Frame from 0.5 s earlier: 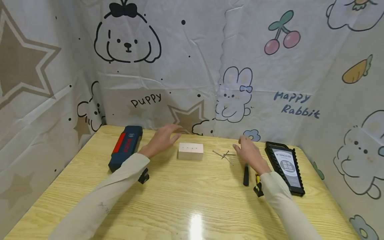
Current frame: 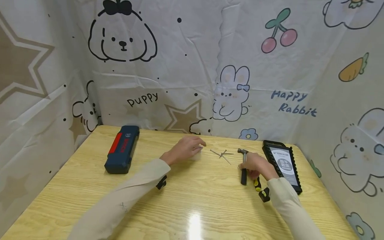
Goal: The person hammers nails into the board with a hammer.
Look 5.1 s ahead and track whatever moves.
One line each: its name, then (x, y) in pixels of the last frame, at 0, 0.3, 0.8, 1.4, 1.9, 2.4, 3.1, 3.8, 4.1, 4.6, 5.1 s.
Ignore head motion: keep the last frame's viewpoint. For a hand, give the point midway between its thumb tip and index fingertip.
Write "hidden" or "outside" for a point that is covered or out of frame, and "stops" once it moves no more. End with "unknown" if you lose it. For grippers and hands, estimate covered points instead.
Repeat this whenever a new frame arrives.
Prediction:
claw hammer: (244, 164) (244, 164) (245, 159) (243, 158) (243, 156) (243, 156) (243, 150) (241, 149) (239, 149) (240, 147) (237, 144)
metal nail: (215, 153) (215, 153) hidden hidden hidden (217, 145) hidden hidden hidden (186, 134) (182, 138)
left hand: (203, 146) (213, 150) (217, 153) (216, 155) (214, 156) (217, 147) (185, 140) (181, 145) (183, 145) (188, 139) (184, 137)
right hand: (241, 168) (242, 169) (243, 166) (240, 164) (238, 160) (239, 158) (243, 153) (241, 152) (240, 151) (241, 150) (233, 147)

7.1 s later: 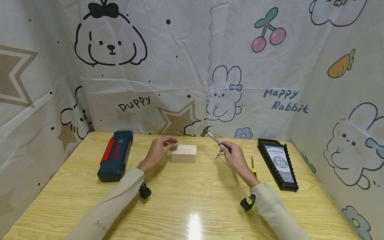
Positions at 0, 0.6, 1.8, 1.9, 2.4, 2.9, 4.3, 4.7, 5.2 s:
claw hammer: (215, 139) (210, 140) (212, 138) (212, 138) (212, 139) (212, 138) (211, 125) (205, 135) (205, 139)
metal nail: (177, 145) (178, 145) (191, 145) (192, 145) (191, 145) (193, 143) stops
left hand: (178, 143) (179, 143) (191, 142) stops
right hand: (218, 145) (214, 145) (216, 144) (217, 144) (217, 145) (216, 144) (214, 136) (212, 143) (211, 146)

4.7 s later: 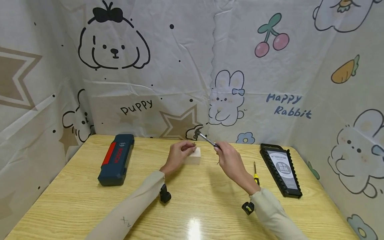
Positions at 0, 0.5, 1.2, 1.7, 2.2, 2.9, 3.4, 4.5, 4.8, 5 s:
claw hammer: (207, 139) (207, 144) (207, 144) (207, 144) (208, 144) (211, 140) (208, 145) (212, 140) (213, 143) (217, 144)
right hand: (214, 148) (214, 151) (215, 149) (214, 152) (214, 151) (216, 149) (215, 152) (217, 149) (218, 150) (223, 151)

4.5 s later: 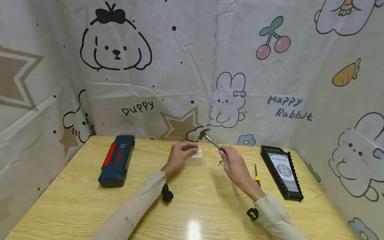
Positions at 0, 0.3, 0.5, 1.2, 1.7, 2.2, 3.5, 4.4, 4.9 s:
claw hammer: (213, 142) (214, 145) (218, 145) (236, 149) (238, 150) (239, 151) (240, 149) (235, 147) (225, 145)
metal nail: hidden hidden hidden (225, 167) (225, 167) (225, 167) (219, 161) (193, 144) (193, 146)
left hand: (197, 147) (197, 147) (197, 147) (197, 146) (209, 154) (225, 164) (218, 158) (194, 142) (195, 143)
right hand: (218, 151) (219, 152) (224, 153) (239, 156) (240, 156) (241, 157) (243, 155) (237, 153) (229, 152)

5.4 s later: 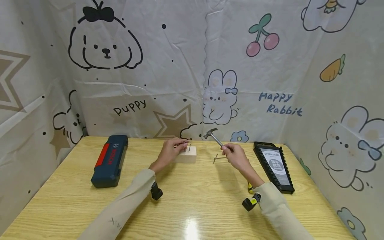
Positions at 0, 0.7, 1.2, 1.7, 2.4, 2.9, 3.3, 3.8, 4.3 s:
claw hammer: (217, 141) (205, 141) (202, 139) (201, 138) (199, 142) (199, 140) (198, 140) (198, 143) (200, 133)
right hand: (221, 147) (210, 148) (207, 146) (208, 147) (206, 149) (206, 145) (206, 147) (205, 149) (207, 142)

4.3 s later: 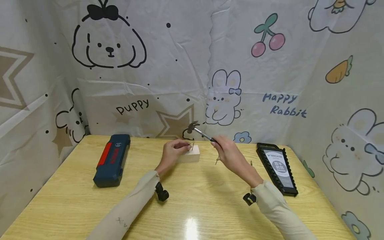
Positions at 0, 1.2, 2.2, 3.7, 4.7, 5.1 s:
claw hammer: (203, 134) (204, 142) (209, 129) (230, 146) (236, 143) (237, 143)
left hand: (190, 144) (190, 146) (190, 146) (189, 144) (218, 163) (219, 159)
right hand: (210, 143) (211, 149) (214, 140) (224, 151) (238, 151) (240, 150)

